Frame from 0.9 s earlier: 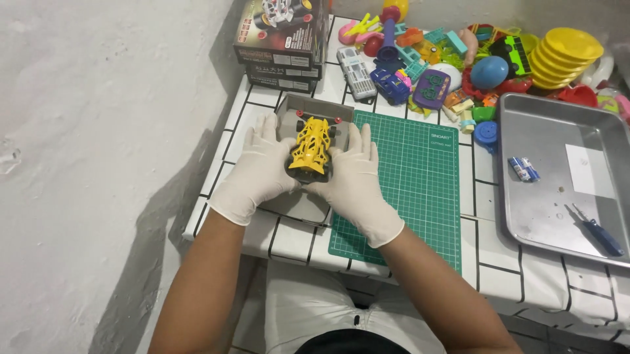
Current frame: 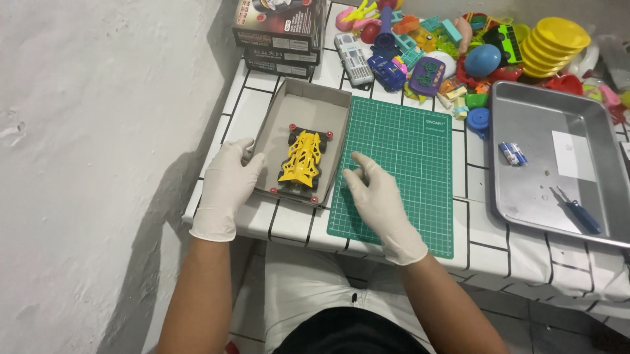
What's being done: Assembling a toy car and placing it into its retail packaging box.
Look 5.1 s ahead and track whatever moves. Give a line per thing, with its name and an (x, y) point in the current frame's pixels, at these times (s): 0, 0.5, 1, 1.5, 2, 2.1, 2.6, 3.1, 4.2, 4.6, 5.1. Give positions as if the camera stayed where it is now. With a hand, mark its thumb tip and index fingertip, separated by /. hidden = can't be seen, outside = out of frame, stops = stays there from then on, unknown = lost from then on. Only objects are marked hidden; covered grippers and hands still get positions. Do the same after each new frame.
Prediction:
yellow and black toy car: (304, 160) (308, 165) (354, 169) (401, 164) (417, 148) (417, 148) (418, 148) (414, 150) (407, 155) (410, 154) (412, 160)
open gray cardboard box: (304, 141) (304, 149) (343, 184) (390, 181) (406, 169) stops
left hand: (264, 157)/(254, 141) (266, 170)/(265, 152) (306, 212)/(301, 192) (351, 205)/(342, 187) (369, 187)/(368, 171) (371, 188)/(371, 171) (406, 204)/(391, 150) (403, 194)/(392, 152) (411, 183)/(404, 155) (415, 186)/(403, 157) (414, 189)/(407, 153)
right hand: (346, 172)/(354, 156) (331, 189)/(347, 163) (387, 225)/(393, 194) (443, 229)/(447, 194) (450, 206)/(453, 178) (449, 206)/(453, 178) (429, 205)/(449, 164) (411, 192)/(429, 159) (409, 189)/(413, 177) (462, 164)/(464, 150) (554, 168)/(577, 138)

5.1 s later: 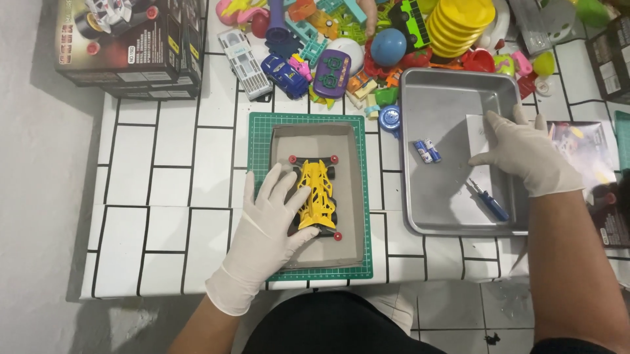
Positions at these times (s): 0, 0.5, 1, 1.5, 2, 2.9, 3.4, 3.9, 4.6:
yellow and black toy car: (315, 194) (317, 196) (315, 221) stops
sticker sheet with white backing: (482, 139) (490, 147) (374, 189) (351, 184) (352, 156) (324, 169) stops
left hand: (318, 230)/(306, 190) (323, 219)/(312, 184) (356, 191)/(345, 180) (336, 175)/(335, 175) (293, 149)/(280, 116) (276, 199)/(257, 169) (285, 235)/(260, 184) (306, 278)/(285, 209) (305, 277)/(283, 206)
right hand: (467, 162)/(488, 124) (475, 157)/(485, 120) (393, 199)/(368, 176) (357, 202)/(350, 202) (362, 180)/(374, 146) (336, 208)/(339, 187) (339, 246)/(362, 184) (343, 269)/(359, 205) (343, 285)/(363, 219)

